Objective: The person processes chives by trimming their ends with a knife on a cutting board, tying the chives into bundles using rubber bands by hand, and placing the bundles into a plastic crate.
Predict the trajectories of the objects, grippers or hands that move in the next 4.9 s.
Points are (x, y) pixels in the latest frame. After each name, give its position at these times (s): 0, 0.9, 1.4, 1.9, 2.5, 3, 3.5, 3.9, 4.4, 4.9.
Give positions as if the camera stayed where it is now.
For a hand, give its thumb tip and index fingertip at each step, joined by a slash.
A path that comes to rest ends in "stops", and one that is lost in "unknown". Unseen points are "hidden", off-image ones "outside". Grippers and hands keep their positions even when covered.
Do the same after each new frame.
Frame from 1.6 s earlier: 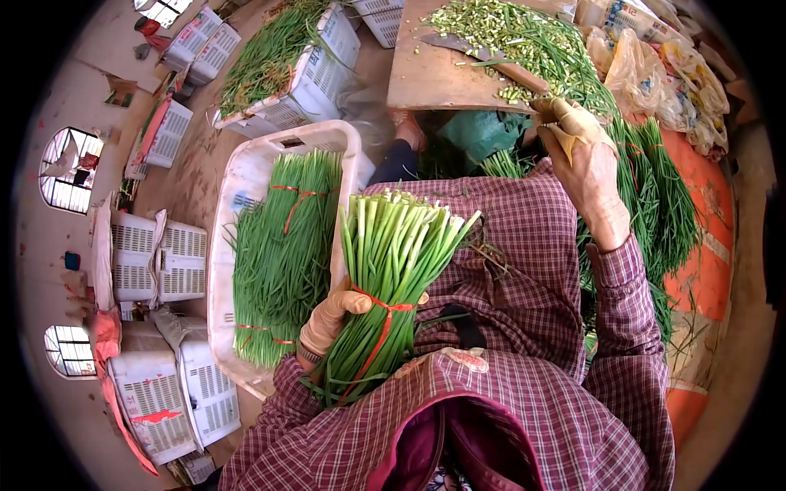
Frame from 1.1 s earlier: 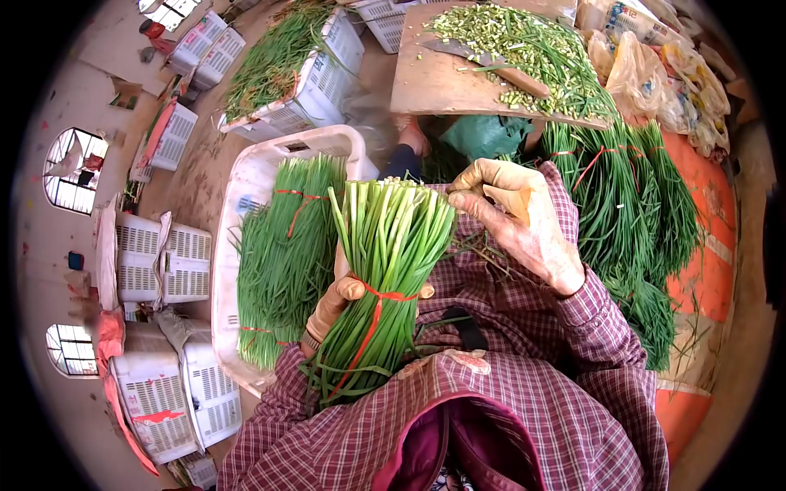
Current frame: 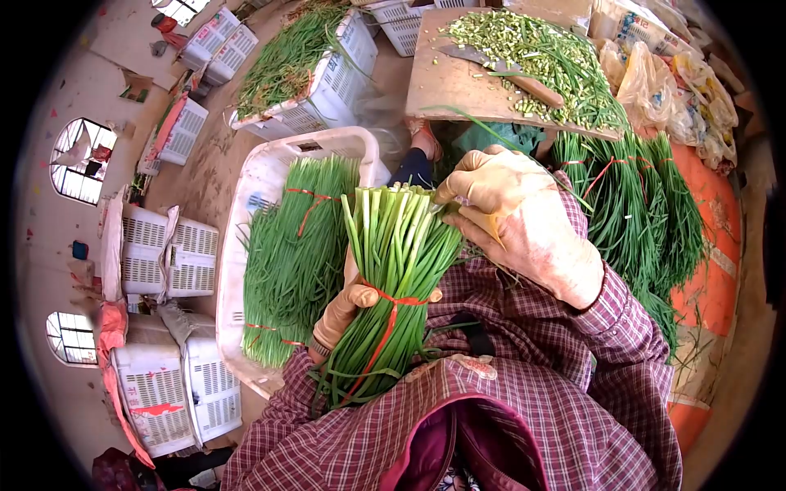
chive bundle with red tie: (387, 292) (357, 276) (372, 258) (340, 238) (347, 120) (325, 129) (332, 130) (339, 145) (339, 160) (341, 159)
left hand: (376, 295)/(415, 254) (334, 266)/(388, 244) (331, 238)/(416, 206) (310, 203)/(375, 177) (286, 78)/(315, 40) (240, 114)/(264, 97) (247, 133)/(269, 114) (250, 158)/(268, 136) (255, 174)/(281, 144) (261, 175)/(290, 139)
right hand: (455, 216)/(458, 205) (610, 98)/(616, 93) (447, 183)/(435, 168) (588, 90)/(597, 80) (343, 115)/(349, 53) (521, 163)/(520, 137) (382, 206)/(380, 175) (380, 261)/(392, 277) (446, 104)/(452, 102) (420, 108)/(424, 114)

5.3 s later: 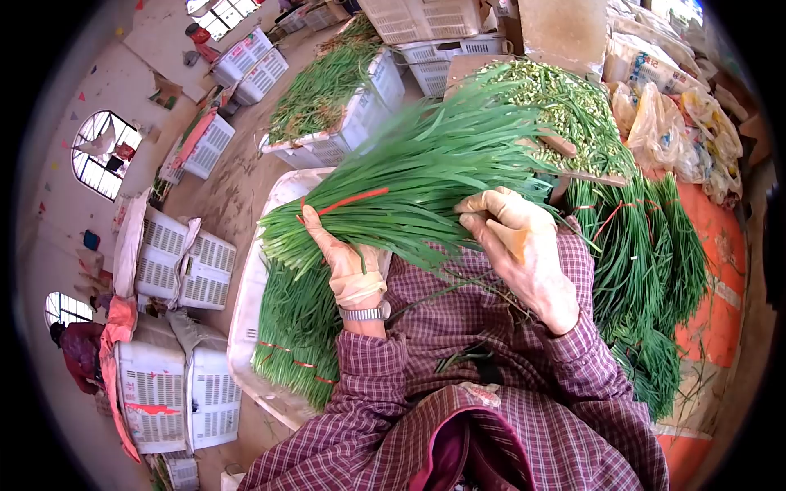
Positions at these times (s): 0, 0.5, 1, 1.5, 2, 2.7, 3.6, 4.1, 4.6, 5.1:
chive bundle with red tie: (399, 184) (400, 184) (402, 184) (394, 191) (392, 199) (368, 218) (382, 202) (366, 184) (376, 183) (374, 192)
left hand: (300, 209)/(332, 184) (310, 211)/(340, 187) (311, 208)/(340, 185) (291, 216)/(316, 185) (313, 227)/(306, 197) (273, 243)/(286, 185) (274, 232)/(295, 199) (315, 234)/(336, 212) (323, 243)/(341, 223) (326, 246)/(342, 227)
right hand: (465, 225)/(467, 218) (442, 204)/(442, 193) (426, 215)/(430, 209) (491, 197)/(504, 145) (445, 292)/(419, 258) (549, 215)/(548, 202) (598, 192)/(594, 180) (370, 330)/(336, 303) (456, 320)/(433, 282) (487, 205)/(490, 199)

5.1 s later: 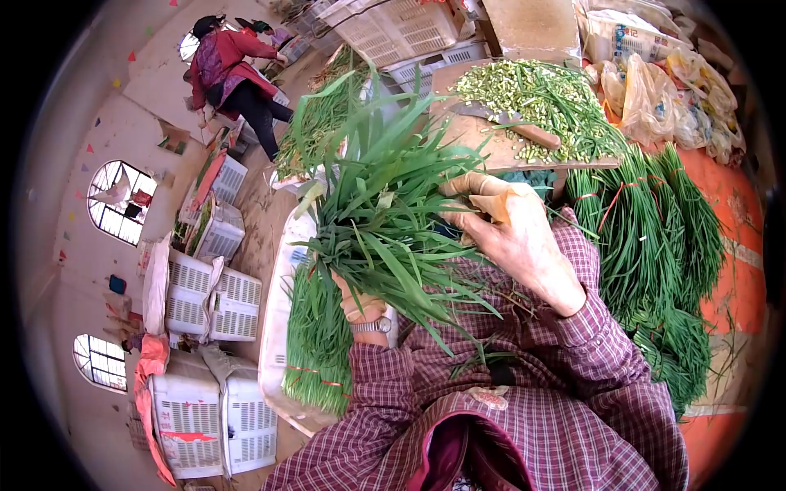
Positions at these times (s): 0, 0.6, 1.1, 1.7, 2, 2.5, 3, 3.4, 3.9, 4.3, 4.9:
chive bundle with red tie: (375, 215) (379, 218) (362, 220) (355, 231) (360, 194) (170, 284) (269, 251) (320, 257) (334, 259) (313, 250) (313, 250)
chive bundle with red tie: (639, 223) (639, 223) (639, 223) (639, 223) (639, 223) (639, 223) (639, 223) (639, 223) (639, 223) (639, 216) (668, 201)
left hand: (336, 270)/(350, 251) (336, 268)/(349, 250) (310, 256)/(322, 232) (346, 242)/(360, 200) (343, 209)/(341, 180) (198, 272)/(187, 248) (302, 263)/(286, 251) (320, 268)/(316, 260) (315, 274)/(302, 261) (303, 288)/(288, 276) (542, 177)/(518, 121)
right hand: (451, 214)/(458, 207) (425, 219)/(427, 212) (540, 153)/(530, 156) (413, 293)/(405, 199) (405, 256)/(393, 178) (396, 299)/(382, 279) (444, 262)/(437, 239) (477, 245)/(474, 225) (600, 229)/(609, 212) (621, 214)/(648, 193) (663, 220)/(705, 194)

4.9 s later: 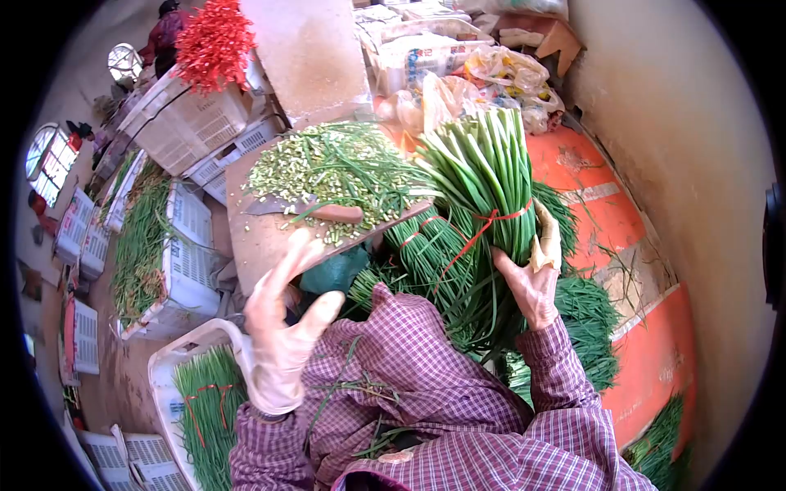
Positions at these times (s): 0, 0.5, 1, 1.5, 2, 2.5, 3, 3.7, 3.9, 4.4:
chive bundle with red tie: (494, 227) (161, 276) (235, 275) (216, 280) (222, 270) stops
knife with wooden handle: (305, 209) (305, 209) (306, 188) (308, 198) (308, 220) (315, 212) (310, 226) (303, 212) (299, 209) (278, 206)
left hand: (341, 297)/(299, 239) (185, 254)/(153, 189) (260, 267)/(232, 212) (285, 250)/(250, 205) (282, 247)/(250, 194) (288, 247)/(269, 209) (288, 244)/(270, 209) (288, 247)/(267, 227) stops
right hand: (494, 251)/(534, 201) (265, 281)/(257, 235) (318, 197)/(324, 191) (335, 231)/(339, 225) (331, 243)/(341, 243) (338, 241)/(345, 241) (333, 255)/(342, 251) (322, 230)/(334, 227) (307, 225)/(321, 222) (295, 224)/(305, 223)

